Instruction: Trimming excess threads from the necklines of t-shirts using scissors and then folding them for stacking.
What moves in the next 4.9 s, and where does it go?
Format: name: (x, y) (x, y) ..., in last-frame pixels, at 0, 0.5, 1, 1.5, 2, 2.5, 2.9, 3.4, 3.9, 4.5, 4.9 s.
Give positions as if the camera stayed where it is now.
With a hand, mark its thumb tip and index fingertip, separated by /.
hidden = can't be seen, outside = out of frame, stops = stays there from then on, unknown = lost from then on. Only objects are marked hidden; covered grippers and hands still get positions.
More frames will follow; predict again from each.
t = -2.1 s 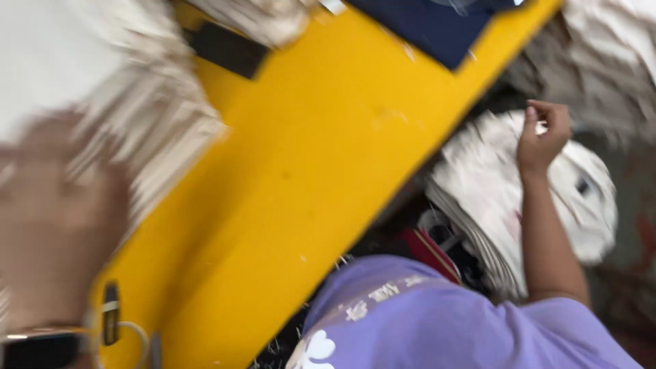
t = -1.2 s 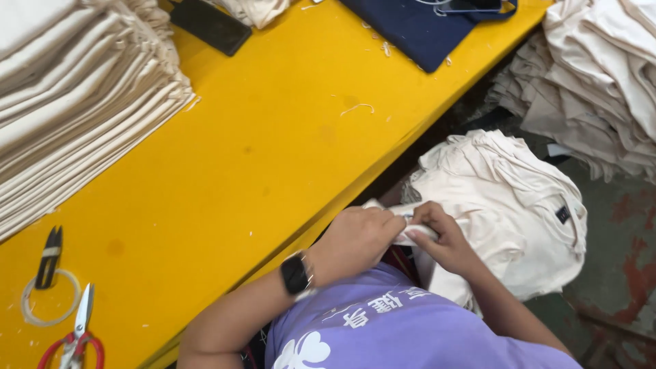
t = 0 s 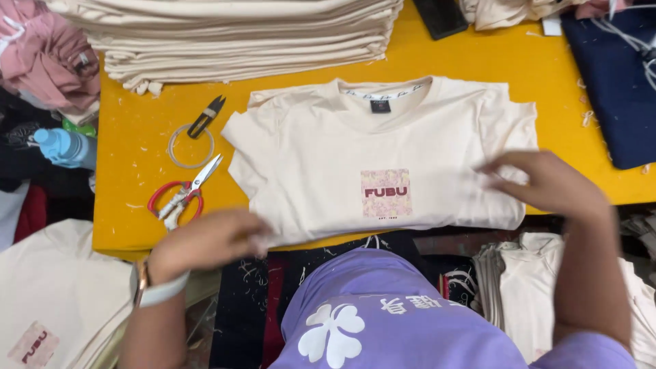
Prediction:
black thread snips: (206, 117) (206, 117) (206, 117) (206, 117) (206, 117) (206, 117) (206, 117) (207, 97) (207, 75) (430, 61) (421, 67)
left hand: (262, 244)/(270, 231) (294, 84)/(298, 81) (291, 120)/(293, 99) (279, 112)/(281, 93) (265, 101)/(270, 86) (302, 90)/(302, 75) (342, 100)/(332, 87) (248, 98)/(224, 90) (199, 80)/(200, 79) (434, 71)/(426, 68) (424, 78)/(418, 70)
right hand: (485, 186)/(476, 170) (332, 103)/(345, 64) (336, 122)/(351, 64) (342, 121)/(358, 62) (345, 117)/(359, 65) (432, 64)/(441, 49) (424, 62)/(428, 59) (441, 82)/(452, 68) (446, 82)/(443, 78) (437, 80)/(438, 78) (440, 74)/(443, 80)

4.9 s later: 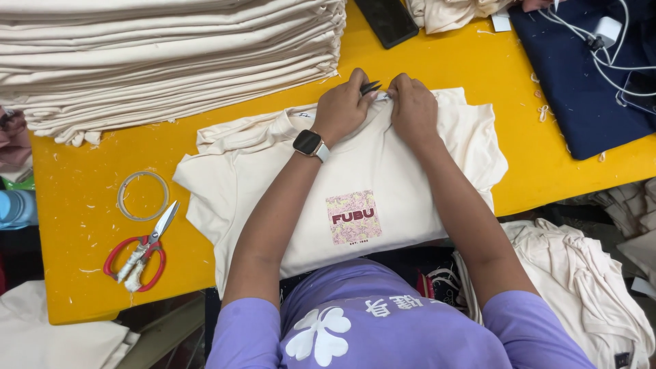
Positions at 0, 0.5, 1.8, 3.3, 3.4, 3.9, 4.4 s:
black thread snips: (366, 89) (380, 90) (358, 85) (371, 91) (367, 86) (373, 85) (364, 72)
left hand: (373, 94)/(366, 86) (380, 96)/(379, 87) (361, 99)/(358, 83) (357, 100)/(362, 95) (353, 95)/(357, 90) (359, 92)/(363, 83) (362, 87)/(360, 74)
right hand: (391, 85)/(395, 91) (395, 82)/(398, 86) (377, 100)/(372, 90) (377, 101)/(381, 100) stops

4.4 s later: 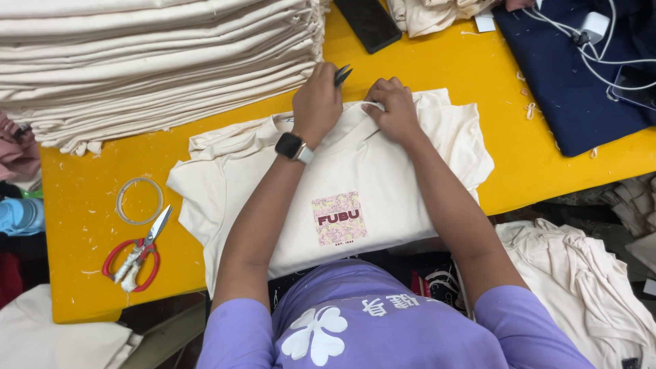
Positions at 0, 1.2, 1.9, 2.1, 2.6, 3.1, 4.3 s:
black thread snips: (339, 76) (344, 108) (352, 105) (349, 105) (343, 107) stops
left hand: (342, 91)/(339, 79) (346, 113)/(341, 106) (350, 110)/(346, 106) (349, 110)/(341, 108) (347, 113)/(337, 108) (350, 108)/(339, 105) (348, 109)/(342, 104)

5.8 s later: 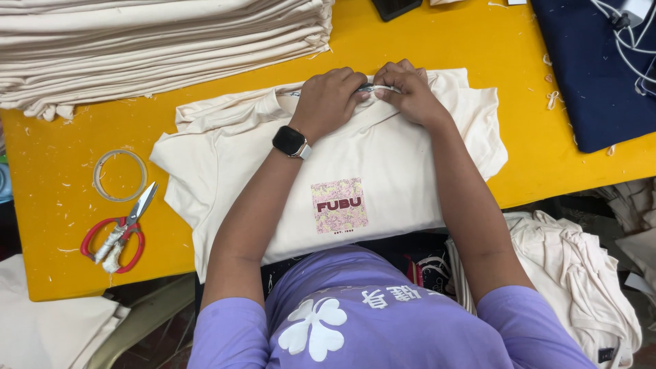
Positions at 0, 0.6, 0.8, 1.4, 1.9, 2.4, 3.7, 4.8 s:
black thread snips: (364, 88) (363, 88) (367, 86) (371, 87) (364, 85) (364, 87) (364, 87) (352, 82)

